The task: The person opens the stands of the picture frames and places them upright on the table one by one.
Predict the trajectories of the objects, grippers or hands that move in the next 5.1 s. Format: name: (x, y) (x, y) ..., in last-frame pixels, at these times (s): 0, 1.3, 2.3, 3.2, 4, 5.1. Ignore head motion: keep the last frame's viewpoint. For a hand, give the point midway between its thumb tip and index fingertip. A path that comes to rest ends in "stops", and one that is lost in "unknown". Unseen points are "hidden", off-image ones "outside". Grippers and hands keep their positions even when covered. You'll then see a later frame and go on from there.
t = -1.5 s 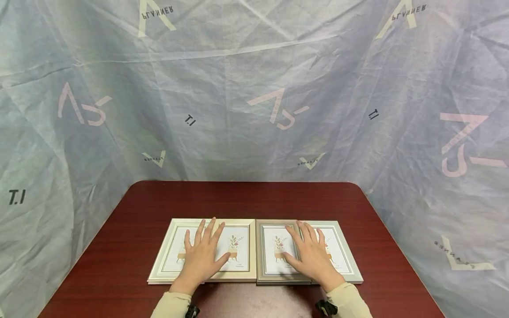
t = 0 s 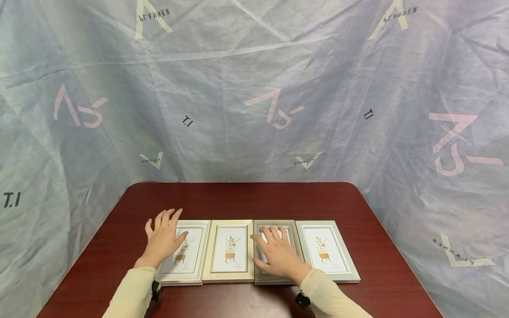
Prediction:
white picture frame: (181, 252) (181, 252) (182, 252) (175, 252) (174, 247) (196, 230)
left hand: (184, 222) (182, 222) (181, 224) (173, 219) (171, 213) (198, 199)
right hand: (253, 248) (230, 271) (234, 271) (249, 255) (259, 244) (280, 228)

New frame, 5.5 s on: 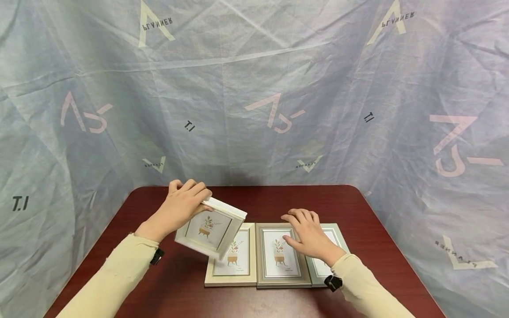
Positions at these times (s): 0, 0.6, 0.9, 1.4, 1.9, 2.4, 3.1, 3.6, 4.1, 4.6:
white picture frame: (209, 227) (221, 225) (227, 226) (232, 233) (241, 238) (246, 242) (253, 245) stops
left hand: (211, 206) (212, 207) (219, 208) (221, 215) (225, 219) (230, 225) (238, 229) stops
right hand: (284, 228) (288, 227) (288, 227) (286, 226) (284, 224) (278, 227) (265, 231) stops

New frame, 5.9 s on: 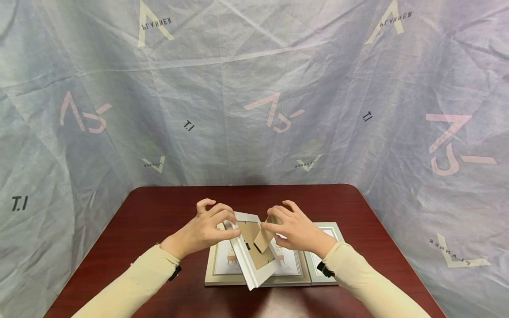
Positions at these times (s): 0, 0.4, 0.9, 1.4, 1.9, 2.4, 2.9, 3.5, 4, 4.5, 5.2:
white picture frame: (252, 247) (252, 247) (252, 247) (249, 244) (246, 239) (241, 234) (238, 230) (239, 232) (238, 232) (235, 227) (211, 223)
left hand: (235, 230) (235, 230) (237, 229) (235, 225) (233, 222) (230, 217) (229, 213) (231, 211) (230, 209) (226, 205) (200, 202)
right hand: (270, 231) (269, 231) (269, 230) (279, 222) (287, 219) (289, 221) (287, 226) (274, 235) (267, 235) (263, 230) (240, 221)

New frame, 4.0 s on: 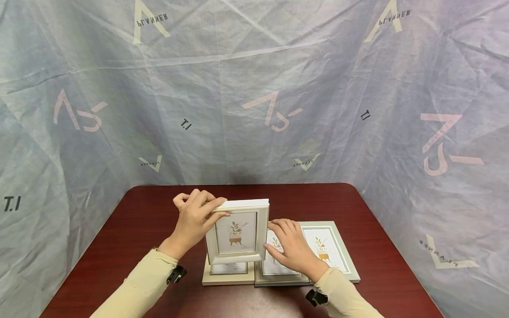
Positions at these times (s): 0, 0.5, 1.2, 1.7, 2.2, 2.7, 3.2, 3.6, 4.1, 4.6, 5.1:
white picture frame: (236, 232) (233, 227) (208, 223) (188, 232) (167, 239) (154, 249) (152, 255) stops
left hand: (228, 209) (223, 205) (197, 202) (176, 211) (148, 219) (126, 232) (125, 241) (121, 247) (125, 241) stops
right hand: (266, 235) (261, 230) (237, 221) (217, 225) (196, 226) (181, 232) (181, 238) (180, 242) (179, 245) stops

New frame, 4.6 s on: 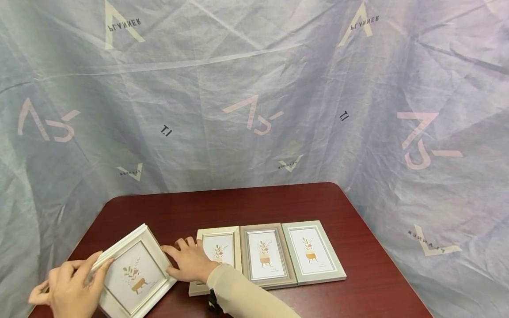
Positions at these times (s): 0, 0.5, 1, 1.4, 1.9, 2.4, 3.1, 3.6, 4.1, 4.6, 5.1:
left hand: (99, 260) (100, 256) (106, 254) (141, 234) (186, 229) (211, 235) (224, 245) (226, 237) (225, 227) (220, 230) (219, 234)
right hand: (163, 259) (165, 258) (182, 251) (207, 241) (228, 239) (246, 239) (257, 246) (259, 242) stops

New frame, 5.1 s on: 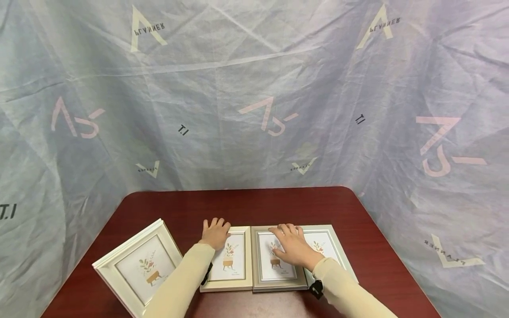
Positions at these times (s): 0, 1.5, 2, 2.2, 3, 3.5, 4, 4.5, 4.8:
cream wood picture frame: (227, 258) (228, 251) (228, 253) (227, 253) (227, 248) (228, 244) (232, 250) (241, 247) (246, 245)
left hand: (230, 232) (230, 219) (229, 222) (228, 223) (226, 217) (229, 214) (234, 223) (239, 227) (241, 230)
right hand: (272, 240) (280, 234) (284, 234) (285, 234) (286, 232) (287, 228) (287, 234) stops

